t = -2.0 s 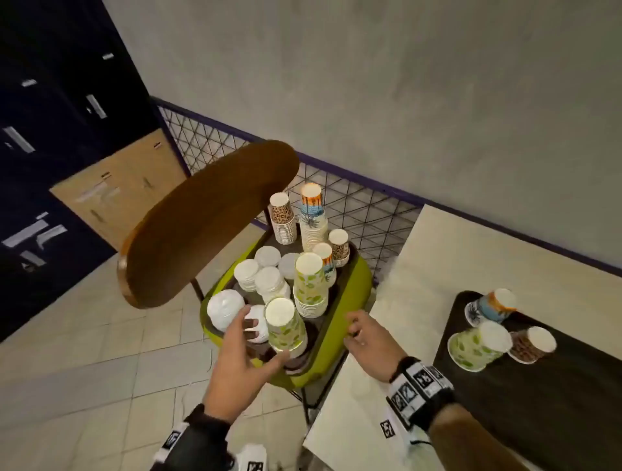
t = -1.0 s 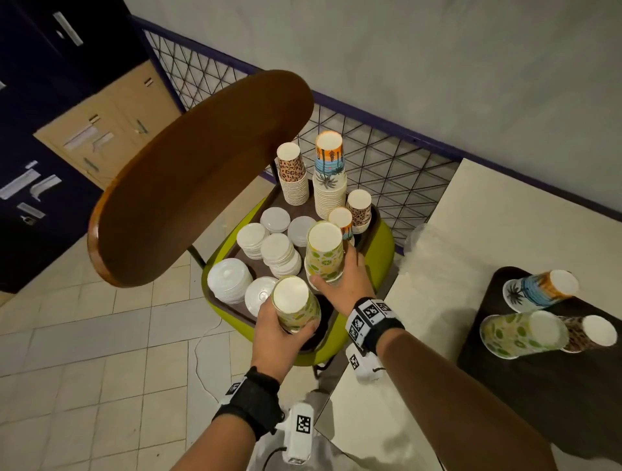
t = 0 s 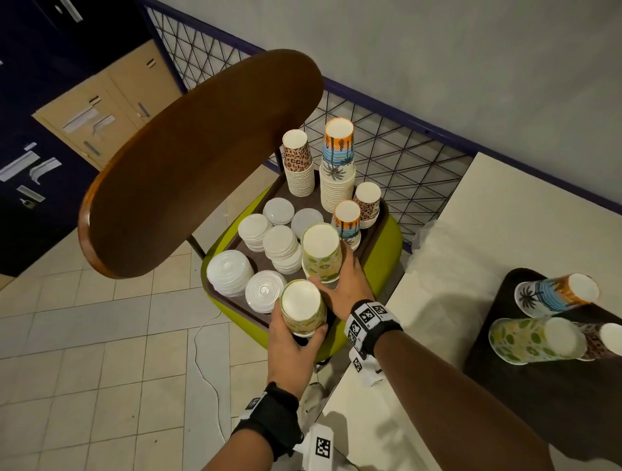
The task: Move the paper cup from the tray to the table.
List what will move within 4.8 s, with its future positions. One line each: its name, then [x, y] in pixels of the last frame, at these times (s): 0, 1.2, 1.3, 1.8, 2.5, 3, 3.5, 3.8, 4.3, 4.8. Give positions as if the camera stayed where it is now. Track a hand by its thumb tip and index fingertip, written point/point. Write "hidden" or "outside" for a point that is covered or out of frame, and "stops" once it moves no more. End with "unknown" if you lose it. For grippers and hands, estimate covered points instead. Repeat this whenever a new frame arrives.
shorter stack of green leaf-print cups: [303, 309] [319, 312] [337, 308] [394, 277] [421, 277] [467, 270] [467, 277] stops
tall stack of green leaf-print cups: [322, 253] [479, 244] [508, 239] [516, 242] stops
short stack of beach-print cups: [347, 222] [347, 222] [347, 222] [347, 222] [347, 222] [347, 222] [347, 222] [348, 226] [343, 242] [341, 244]
left hand: [326, 325]/[292, 294] [342, 351]/[313, 311] [358, 347]/[329, 305] [416, 318]/[384, 273] [425, 322]/[409, 269] [422, 318]/[390, 260] [359, 245]/[321, 214] [358, 236]/[324, 206] [350, 251]/[332, 226] [358, 258]/[333, 231]
right hand: [309, 277]/[342, 239] [432, 259]/[481, 241] [456, 251]/[510, 239] [473, 254]/[526, 252] [414, 318]/[433, 273] [438, 302]/[471, 265] [436, 289]/[475, 268] [437, 308]/[477, 294] [403, 327]/[404, 321] [402, 326]/[399, 319]

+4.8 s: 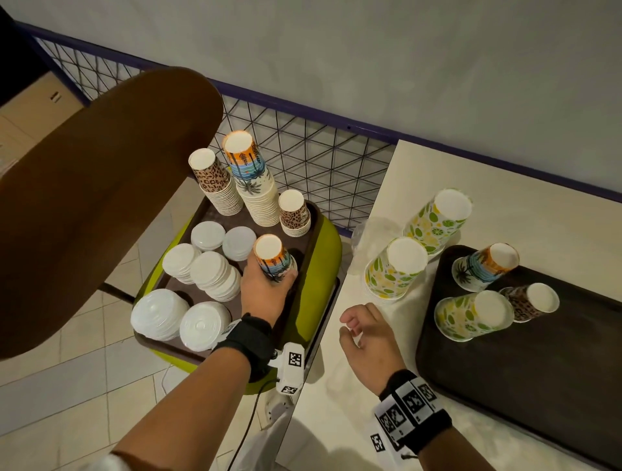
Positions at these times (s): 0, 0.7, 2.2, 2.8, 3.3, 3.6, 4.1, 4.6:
short stack of beach-print cups: [275, 258] [272, 256] [204, 273] [280, 303] [348, 343] [352, 347] [359, 343] hidden
short stack of leopard-print cups: [294, 212] [294, 212] [289, 211] [405, 318] stops
left hand: [293, 270]/[264, 247] [292, 273]/[262, 243] [227, 291]/[192, 257] [307, 330]/[283, 297] [374, 366]/[343, 327] [380, 369]/[350, 332] [382, 369]/[356, 329] [298, 362]/[270, 323]
right hand: [345, 331]/[341, 325] [335, 317]/[331, 304] [277, 223]/[305, 206] [377, 335]/[407, 308] [387, 334]/[410, 307] [387, 339]/[406, 310] [414, 355]/[432, 307] [373, 373]/[372, 348]

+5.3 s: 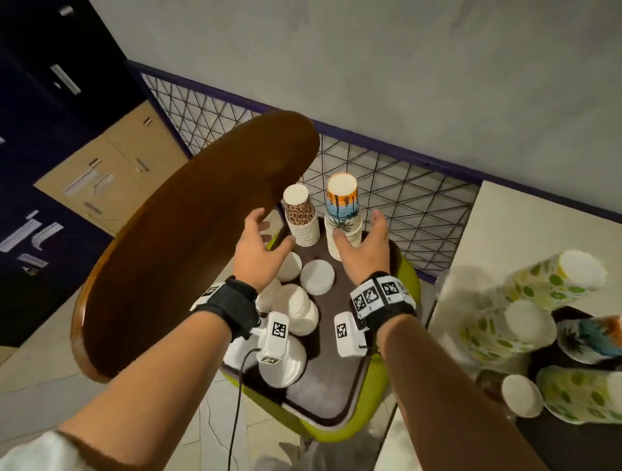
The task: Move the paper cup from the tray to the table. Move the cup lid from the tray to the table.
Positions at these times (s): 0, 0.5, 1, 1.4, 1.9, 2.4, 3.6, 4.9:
tall stack of leopard-print cups: [301, 215] [300, 213] [304, 215] [308, 213] [312, 213] [323, 208] [340, 413] outside
tall stack of beach-print cups: [343, 214] [340, 212] [347, 223] [356, 227] [346, 217] [357, 219] [477, 454] outside
left hand: [293, 235]/[263, 208] [307, 221]/[280, 195] [316, 222]/[296, 205] [320, 222]/[300, 199] [323, 224]/[304, 201] [335, 224]/[315, 198] [371, 441]/[346, 402] outside
right hand: [337, 231]/[376, 209] [323, 227]/[354, 205] [338, 249]/[361, 215] [339, 249]/[371, 224] [339, 243]/[366, 211] [342, 240]/[369, 215] outside/[475, 424] outside

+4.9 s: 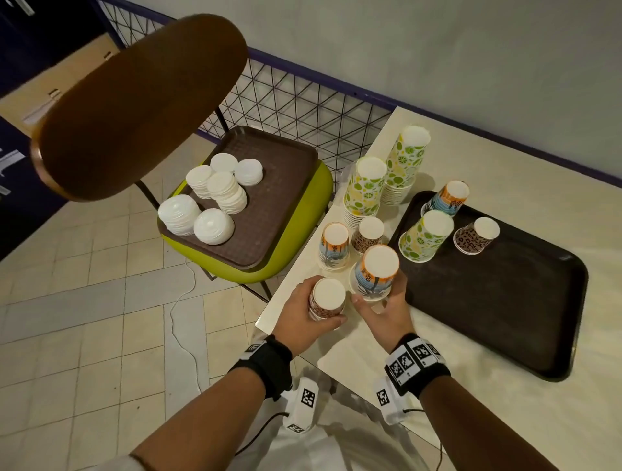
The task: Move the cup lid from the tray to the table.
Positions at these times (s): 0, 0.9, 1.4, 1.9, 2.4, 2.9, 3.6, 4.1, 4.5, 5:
taller stack of white lids: [226, 191] [226, 191] [226, 191] [215, 184] [225, 190] [231, 194] [233, 200] [241, 202] stops
left hand: [346, 319]/[326, 279] [213, 298]/[208, 287] [199, 233]/[177, 203] [217, 238]/[205, 211] [220, 241]/[210, 218] [220, 242]/[211, 218] [224, 190]/[220, 184] [224, 193]/[226, 187] [228, 196]/[229, 192] [233, 192]/[230, 189]
right hand: [353, 301]/[384, 265] [252, 290]/[254, 281] [215, 193]/[209, 169] [211, 199]/[214, 183] [219, 203]/[222, 186] [226, 208]/[229, 191] [230, 219]/[233, 201] [230, 220]/[253, 196] [225, 215]/[248, 207] [244, 194]/[248, 197]

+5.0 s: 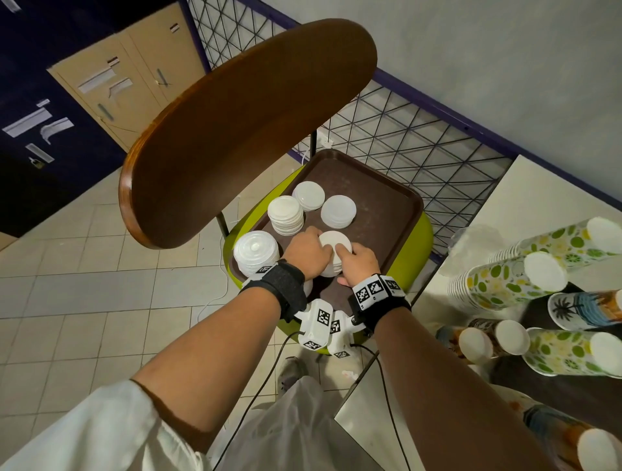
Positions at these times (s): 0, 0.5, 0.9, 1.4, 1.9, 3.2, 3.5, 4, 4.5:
taller stack of white lids: [333, 250] [332, 247] [334, 246] [341, 234] [313, 217] [251, 233] [257, 232] [258, 233] [267, 224]
shorter stack of white lids: [286, 215] [286, 215] [286, 215] [286, 215] [286, 215] [306, 247] [314, 246] [311, 248] [339, 233]
left hand: [327, 244]/[320, 235] [326, 241]/[321, 234] [332, 234]/[324, 233] [339, 219]/[334, 222] [314, 202]/[313, 199] [247, 219]/[250, 210] [253, 218]/[253, 209] [253, 219]/[254, 210] [261, 207]/[263, 199]
right hand: [339, 246]/[338, 247] [330, 244]/[339, 237] [335, 239]/[343, 231] [343, 230]/[351, 224] [315, 209]/[317, 206] [306, 238]/[314, 232] [308, 240]/[323, 224] [304, 254]/[319, 232] [334, 224]/[338, 216]

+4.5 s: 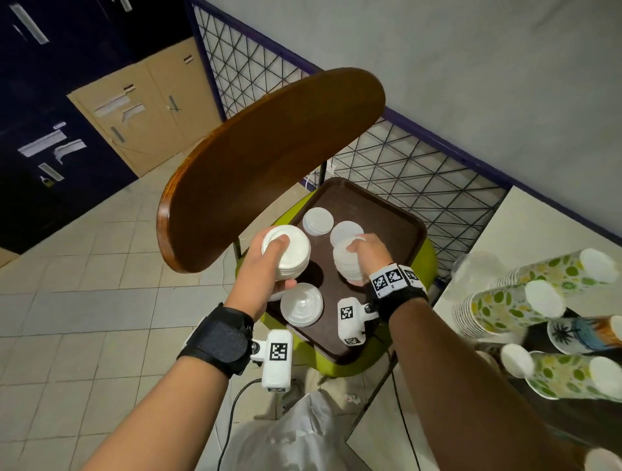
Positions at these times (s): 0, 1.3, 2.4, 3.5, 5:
taller stack of white lids: [287, 251] hidden outside outside outside
shorter stack of white lids: [350, 258] outside outside outside hidden
left hand: [283, 235]/[283, 227] outside outside outside outside
right hand: [346, 249]/[349, 241] outside outside outside outside

